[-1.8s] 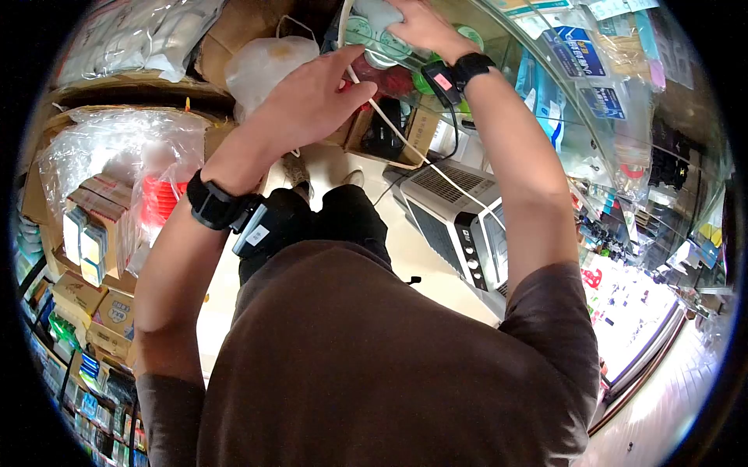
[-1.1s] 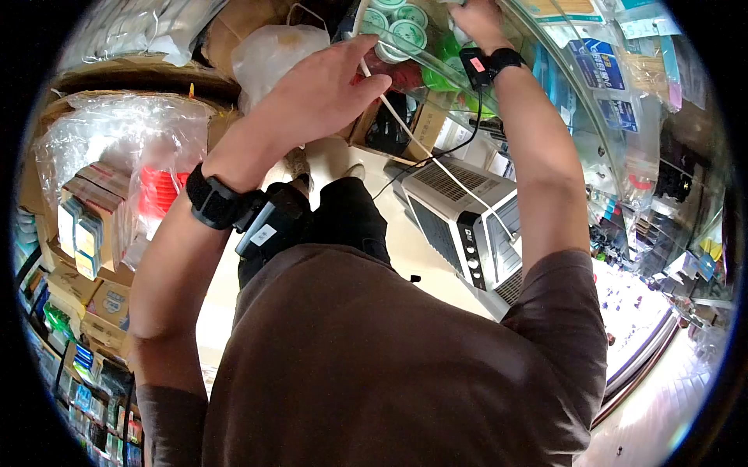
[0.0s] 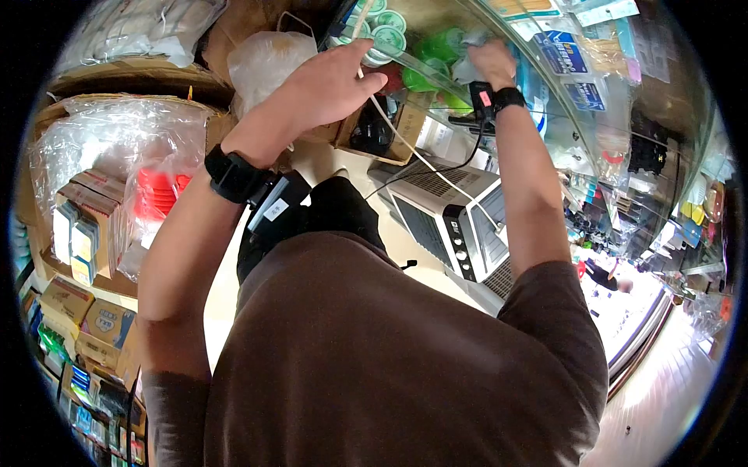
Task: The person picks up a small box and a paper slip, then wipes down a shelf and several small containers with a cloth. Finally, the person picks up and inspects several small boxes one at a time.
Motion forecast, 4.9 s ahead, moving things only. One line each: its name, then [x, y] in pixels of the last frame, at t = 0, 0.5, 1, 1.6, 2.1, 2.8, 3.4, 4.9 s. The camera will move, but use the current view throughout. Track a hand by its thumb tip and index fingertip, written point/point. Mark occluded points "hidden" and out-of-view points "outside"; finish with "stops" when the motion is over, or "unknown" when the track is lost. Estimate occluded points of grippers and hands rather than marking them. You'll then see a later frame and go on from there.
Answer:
light gray cleaning cloth: [470, 61] [466, 78] [461, 49] [411, 9] [399, 29] [462, 59] [453, 41] [368, 21]
white power cord: [370, 96] [374, 94] [375, 91] [375, 87] [383, 86] [378, 82] [371, 79] [372, 69]
right hand: [465, 48]/[485, 45] [461, 67]/[478, 71] [459, 43]/[476, 39] [399, 19]/[413, 3] [423, 43]/[387, 21] [468, 72]/[465, 46] [462, 13]/[471, 9] [364, 17]/[377, 15]

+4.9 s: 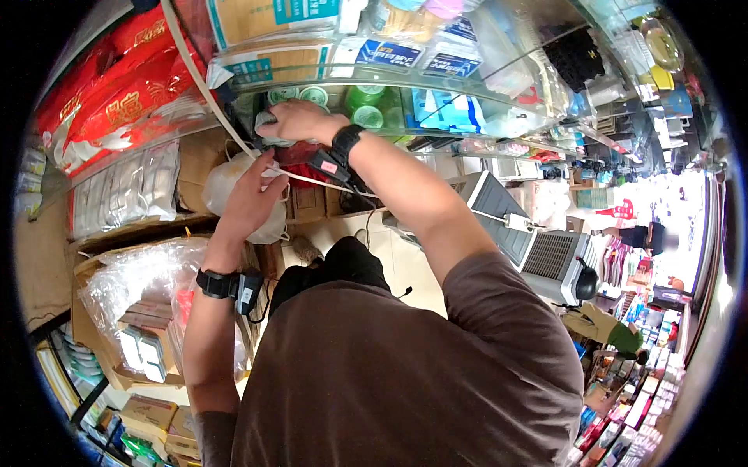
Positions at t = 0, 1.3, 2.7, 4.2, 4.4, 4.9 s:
light gray cleaning cloth: [269, 128] [367, 105] hidden [351, 115] [274, 139] [267, 141]
white power cord: [278, 170] [280, 183] [272, 187] [278, 183] [276, 186] [274, 179]
right hand: [260, 132]/[276, 117] [364, 112]/[369, 89] [272, 88]/[283, 79] [348, 116]/[346, 98] [285, 145]/[270, 124] [283, 146]/[275, 131]

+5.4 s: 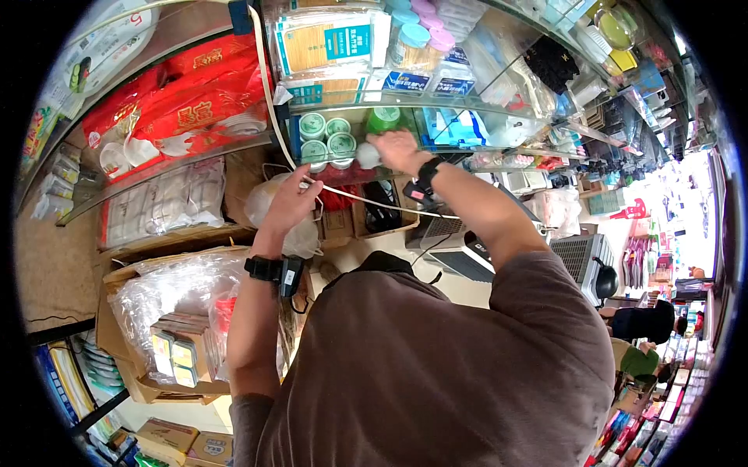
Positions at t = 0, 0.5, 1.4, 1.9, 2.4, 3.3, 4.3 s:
light gray cleaning cloth: [368, 154] [391, 114] [408, 158] [409, 161] [340, 178] [435, 213] [492, 279]
white power cord: [316, 184] [315, 185] [317, 182] [310, 184] [298, 183] [349, 184] [349, 184]
left hand: [321, 184]/[308, 167] [322, 184]/[308, 166] [326, 183]/[312, 164] [329, 186]/[317, 165] [327, 189]/[315, 168] [422, 221]/[412, 194] [469, 252]/[458, 246]
right hand: [386, 159]/[373, 142] [389, 114]/[395, 103] [422, 162]/[421, 154] [420, 153]/[410, 145] [344, 166]/[341, 166] [454, 200]/[437, 197] [506, 250]/[494, 252]

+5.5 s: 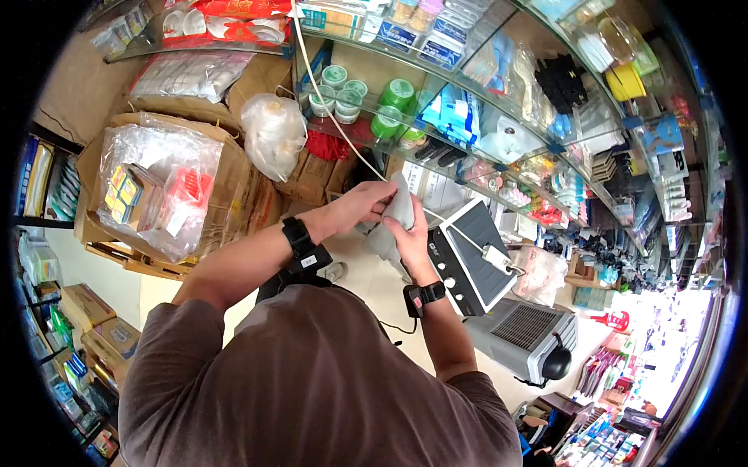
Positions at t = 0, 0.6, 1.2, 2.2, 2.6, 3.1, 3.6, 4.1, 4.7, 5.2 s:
light gray cleaning cloth: [395, 216] [386, 100] [371, 78] hidden hidden hidden [316, 86] [393, 88] [355, 78] [325, 72]
white power cord: [339, 128] [342, 126] [346, 132] [348, 137] [353, 135] [344, 130] [337, 131] [340, 133] [335, 134] [326, 132]
left hand: [396, 188]/[402, 197] [330, 112]/[331, 94] [314, 102]/[314, 90] [314, 98]/[314, 89] [319, 96]/[317, 88] [314, 97]/[312, 86] [309, 100]/[308, 88] [307, 99]/[307, 88] [306, 104]/[306, 92] [304, 104]/[304, 93]
right hand: [385, 220]/[401, 191] [388, 118]/[393, 93] [367, 92]/[376, 75] [399, 71]/[403, 65] [399, 103]/[405, 102] [370, 92]/[376, 94] [320, 83]/[316, 78] [391, 68]/[397, 64] [357, 59]/[362, 54] [332, 72]/[324, 68]

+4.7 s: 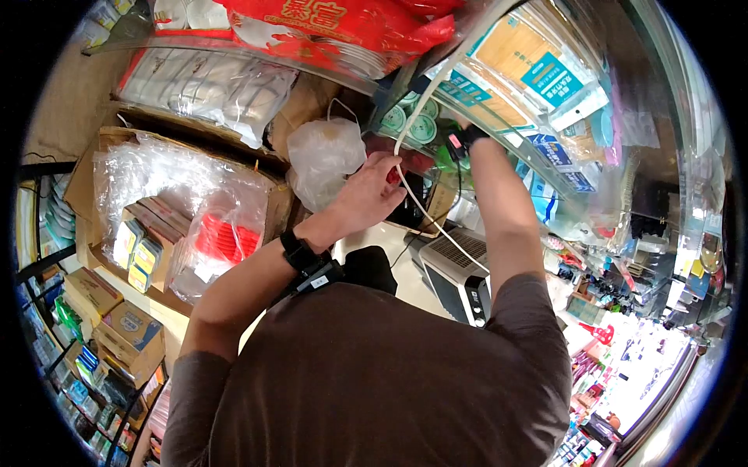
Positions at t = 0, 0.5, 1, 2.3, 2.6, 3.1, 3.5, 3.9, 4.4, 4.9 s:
light gray cleaning cloth: [445, 123] [407, 104] [433, 131] hidden [490, 160] [465, 152] [445, 132] [429, 133] [488, 265] [484, 291]
white power cord: [400, 172] [393, 168] [395, 167] [405, 178] [405, 176] [405, 173] [407, 174] [398, 166] [400, 161] [416, 181]
left hand: [402, 190]/[399, 161] [399, 189]/[395, 161] [402, 188]/[398, 160] [405, 189]/[402, 164] [405, 183]/[400, 158] [405, 183]/[400, 160] [408, 186]/[402, 161] [406, 189]/[403, 164] [407, 200]/[405, 174] [480, 221]/[483, 209]
right hand: [451, 94]/[455, 84] [417, 106]/[405, 96] [454, 152]/[428, 145] [503, 142]/[506, 130] [494, 153]/[494, 138] [478, 164]/[468, 152] [446, 135]/[445, 118] [447, 118]/[452, 109] [502, 271]/[511, 256] [489, 292]/[499, 279]

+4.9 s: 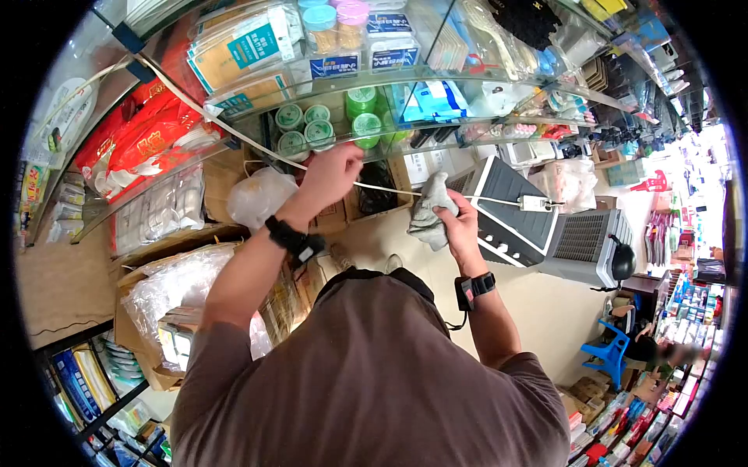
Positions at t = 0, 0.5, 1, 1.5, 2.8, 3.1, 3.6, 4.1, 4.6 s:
light gray cleaning cloth: [431, 212] [472, 241] [475, 262] [474, 260] [472, 259] [465, 252] [471, 268] [465, 268] [464, 270]
left hand: [358, 160]/[357, 150] [344, 131]/[344, 128] [349, 133]/[349, 130] [339, 124]/[338, 124] [351, 119]/[346, 117] [343, 123]/[340, 122] [346, 135]/[334, 127] [335, 125]/[326, 124] [343, 129]/[337, 126]
right hand: [435, 210]/[438, 193] [480, 239]/[484, 225] [486, 257]/[490, 245] [484, 256]/[486, 245] [481, 255]/[483, 243] [474, 247]/[475, 236] [481, 262]/[483, 252] [475, 261]/[477, 251] [475, 264]/[477, 253]

